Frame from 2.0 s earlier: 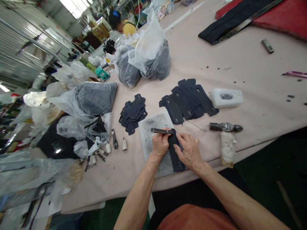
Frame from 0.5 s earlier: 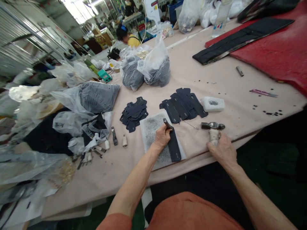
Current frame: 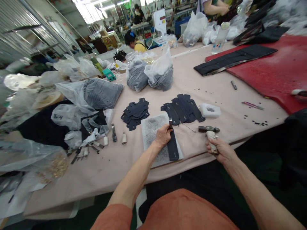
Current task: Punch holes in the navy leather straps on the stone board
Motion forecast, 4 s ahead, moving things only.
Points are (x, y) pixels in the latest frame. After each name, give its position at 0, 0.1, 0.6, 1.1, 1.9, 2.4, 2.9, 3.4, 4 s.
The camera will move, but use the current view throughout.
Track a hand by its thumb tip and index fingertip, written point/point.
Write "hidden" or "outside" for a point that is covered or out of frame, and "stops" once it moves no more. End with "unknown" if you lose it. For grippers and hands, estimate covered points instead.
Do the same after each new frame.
metal hole punch: (170, 125) (170, 125) (170, 124) (171, 126) (172, 124) (171, 125) (161, 124) (160, 127) (158, 125)
hammer with cloth-wrapped handle: (211, 137) (210, 136) (184, 106) (178, 113) (192, 127) (197, 132) (198, 138) stops
navy leather strap: (172, 144) (172, 144) (172, 144) (172, 144) (172, 144) (172, 144) (172, 144) (171, 145) (166, 130)
left hand: (170, 130)/(171, 128) (170, 130)/(171, 129) (170, 131)/(171, 129) (170, 131)/(170, 130) (171, 130)/(171, 130) (170, 130)/(170, 130) (165, 128)/(166, 127) (165, 130)/(166, 129) (163, 128)/(164, 127)
right hand: (207, 140)/(208, 138) (206, 137)/(208, 137) (189, 119)/(187, 98) (186, 122)/(180, 104) unknown

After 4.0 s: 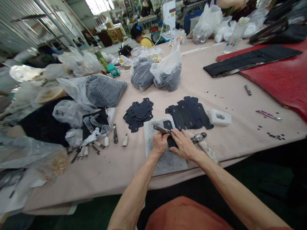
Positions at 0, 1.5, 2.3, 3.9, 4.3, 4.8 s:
metal hole punch: (162, 130) (165, 142) (171, 140) (174, 143) (173, 142) (167, 140)
hammer with cloth-wrapped handle: (204, 146) (204, 146) (203, 148) hidden (222, 141) (227, 144)
left hand: (167, 134)/(169, 132) (171, 145)/(173, 142) (172, 145)/(174, 142) (173, 146)/(174, 146) (173, 146)/(172, 146) (171, 145)/(173, 142)
right hand: (171, 149)/(171, 133) (178, 149)/(177, 140) (206, 159)/(209, 152) unknown

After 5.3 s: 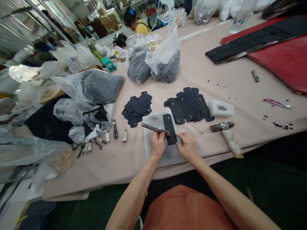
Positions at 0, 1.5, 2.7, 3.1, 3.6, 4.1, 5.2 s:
metal hole punch: (155, 129) (164, 126) (149, 140) (147, 139) (150, 133) (153, 133) (153, 133)
navy leather strap: (170, 129) (178, 133) (139, 107) stops
left hand: (164, 132)/(165, 131) (171, 130)/(172, 130) (153, 142)/(156, 140) (152, 140)/(154, 139) (155, 136)/(156, 135) (158, 136)/(159, 135) (158, 135)/(159, 135)
right hand: (178, 143)/(176, 135) (183, 147)/(185, 144) (146, 120)/(149, 117) (164, 164)/(161, 151) (180, 121)/(184, 119) (188, 123)/(189, 121) (184, 120)/(191, 112)

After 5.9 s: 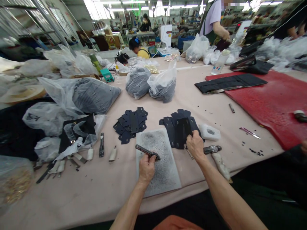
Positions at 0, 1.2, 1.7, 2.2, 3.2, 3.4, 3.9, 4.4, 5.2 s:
metal hole punch: (148, 152) (151, 133) (159, 143) (162, 144) (165, 144) (164, 142) (167, 143) (169, 143) (170, 142)
hammer with cloth-wrapped handle: (218, 160) (218, 160) (218, 160) (218, 160) (218, 160) (218, 160) (218, 160) (218, 161) (206, 117)
navy leather strap: (186, 130) (180, 161) (172, 165) stops
left hand: (155, 156)/(155, 155) (161, 136)/(160, 136) (164, 148)/(165, 147) (167, 148)/(168, 146) (168, 148)/(169, 146) (167, 147)/(170, 146) (168, 148)/(169, 146) (168, 149)/(169, 148) (169, 149)/(168, 149)
right hand: (190, 137)/(190, 135) (183, 158)/(181, 149) (174, 164)/(175, 156) (172, 162)/(173, 152) (172, 161)/(173, 151) (172, 161)/(173, 151) (182, 160)/(183, 152) (214, 167)/(218, 166) (202, 142)/(206, 115)

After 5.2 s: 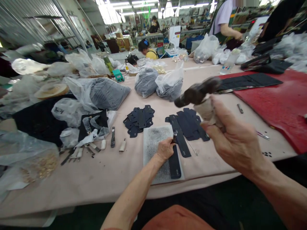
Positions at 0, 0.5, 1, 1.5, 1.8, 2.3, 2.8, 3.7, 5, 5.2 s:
metal hole punch: (175, 137) (175, 138) (174, 139) (171, 138) (162, 133) (164, 139) (168, 144) (177, 149) (172, 148) (171, 149)
hammer with cloth-wrapped handle: (207, 110) (217, 138) (222, 151) (226, 157) stops
navy leather strap: (175, 161) (175, 161) (175, 161) (175, 160) (174, 160) (175, 160) (177, 164) (182, 167) (174, 161) (174, 162)
left hand: (173, 144)/(173, 144) (173, 144)/(173, 144) (173, 144)/(173, 144) (172, 143)/(173, 142) (167, 136)/(167, 137) (170, 144)/(170, 144) (174, 149)/(175, 147) (178, 153)/(180, 151) (175, 152)/(177, 149) (175, 152)/(177, 149)

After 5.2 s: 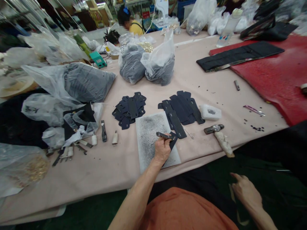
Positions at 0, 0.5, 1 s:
metal hole punch: (165, 136) (159, 134) (156, 132)
navy leather strap: (168, 148) (168, 149) (164, 130)
right hand: (234, 181)/(231, 174) (175, 137)/(175, 134) (166, 117)/(164, 113)

